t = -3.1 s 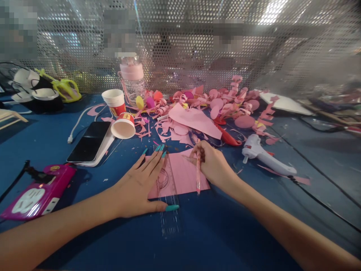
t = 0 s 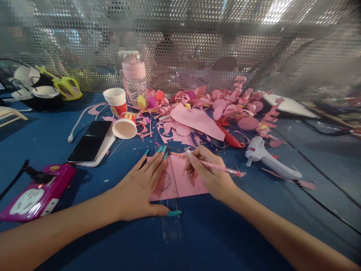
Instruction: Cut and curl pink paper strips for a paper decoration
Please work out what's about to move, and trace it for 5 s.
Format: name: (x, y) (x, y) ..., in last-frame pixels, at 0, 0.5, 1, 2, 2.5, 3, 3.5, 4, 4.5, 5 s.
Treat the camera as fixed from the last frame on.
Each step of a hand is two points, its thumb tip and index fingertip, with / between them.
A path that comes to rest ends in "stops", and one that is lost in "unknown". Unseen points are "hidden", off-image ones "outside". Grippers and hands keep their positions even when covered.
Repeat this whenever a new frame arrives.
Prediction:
pink pen: (208, 164) (207, 171) (206, 180) (240, 226) (248, 201) (213, 150) (211, 157) stops
right hand: (189, 155)/(192, 165) (186, 159)/(191, 170) (187, 169)/(196, 180) (206, 209)/(230, 224) (207, 172)/(212, 188) (189, 156)/(200, 145) (191, 154)/(201, 151) (191, 151)/(203, 153) (197, 148)/(204, 153) (197, 148)/(204, 154)

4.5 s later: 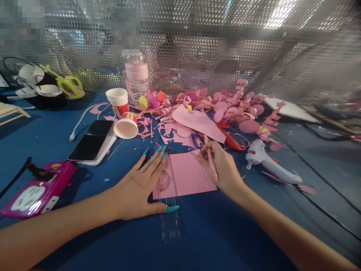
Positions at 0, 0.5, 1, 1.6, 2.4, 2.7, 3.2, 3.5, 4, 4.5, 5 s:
pink pen: (211, 159) (211, 158) (212, 153) (211, 154) (220, 148) (222, 162) (207, 168) (205, 174) (227, 203) (248, 216) (217, 151)
clear plastic ruler: (168, 195) (168, 195) (167, 195) (168, 195) (168, 196) (168, 196) (168, 195) (169, 195) (168, 194) (168, 195) (152, 142)
right hand: (197, 150)/(204, 155) (197, 150)/(204, 155) (194, 151)/(204, 150) (193, 151)/(203, 151) (204, 144)/(210, 142) (204, 145)/(194, 153) (190, 157)/(188, 168) (187, 160)/(190, 175) (195, 185)/(208, 207) (210, 208)/(216, 228) (207, 144)/(204, 144)

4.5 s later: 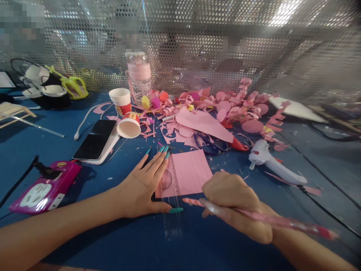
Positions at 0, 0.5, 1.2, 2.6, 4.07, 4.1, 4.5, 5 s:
pink paper sheet: (184, 173) (184, 176) (198, 163) (166, 136) (173, 162) stops
pink pen: (251, 216) (222, 152) (259, 167) hidden (189, 137) stops
clear plastic ruler: (170, 194) (155, 143) hidden hidden (157, 151) stops
dark blue-handled scissors: (209, 144) hidden hidden (213, 144) (216, 159) (216, 159) (217, 164) (207, 149)
left hand: (172, 211)/(171, 159) (146, 158)/(154, 137) (170, 170)/(144, 131) (155, 160)/(148, 140) (158, 161)/(163, 153) (160, 160)/(163, 153) (156, 154)/(152, 144) (159, 156)/(147, 136)
right hand: (213, 207)/(218, 227) (209, 144)/(207, 144) (225, 143)/(234, 139) (214, 149)/(217, 141) (218, 160)/(208, 148) (207, 164)/(205, 148) (227, 149)/(204, 162) (202, 166)/(195, 178)

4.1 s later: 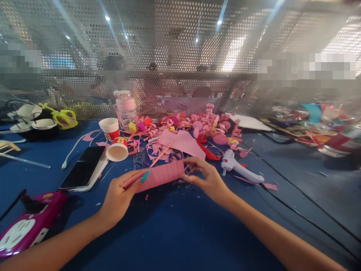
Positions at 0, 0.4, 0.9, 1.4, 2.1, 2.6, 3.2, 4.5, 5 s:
pink paper sheet: (156, 177) (154, 177) (154, 175) (162, 191) (162, 198) (157, 193) (159, 205) (163, 203) (164, 204)
dark blue-handled scissors: (189, 169) (190, 174) (182, 162) stops
left hand: (144, 177)/(148, 170) (141, 172)/(138, 163) (143, 173)/(133, 157) (152, 184)/(141, 160) (151, 212)/(161, 206) (151, 201)/(156, 182) (156, 218)/(172, 200) (158, 214)/(164, 180) (155, 211)/(165, 182)
right hand: (182, 175)/(181, 161) (194, 160)/(182, 174) (178, 176)/(176, 188) (174, 180)/(186, 190) (186, 213)/(189, 202) (180, 205)/(184, 211) (182, 218)/(192, 219) (183, 194)/(183, 184) (183, 200)/(187, 187)

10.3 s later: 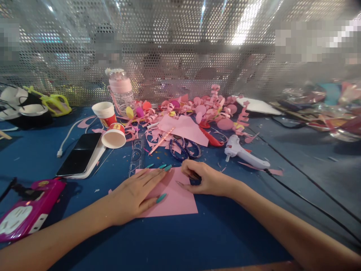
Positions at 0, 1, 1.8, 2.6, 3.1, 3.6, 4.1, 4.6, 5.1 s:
pink paper sheet: (165, 192) (165, 192) (165, 192) (166, 192) (165, 192) (163, 191) (163, 174) (173, 172) (174, 179)
right hand: (185, 185)/(191, 178) (185, 184)/(189, 178) (185, 184)/(188, 177) (184, 183)/(187, 174) (184, 183)/(190, 176) (185, 170)/(195, 164) (179, 169)/(185, 158) (180, 171)/(184, 171) (183, 182)/(184, 175)

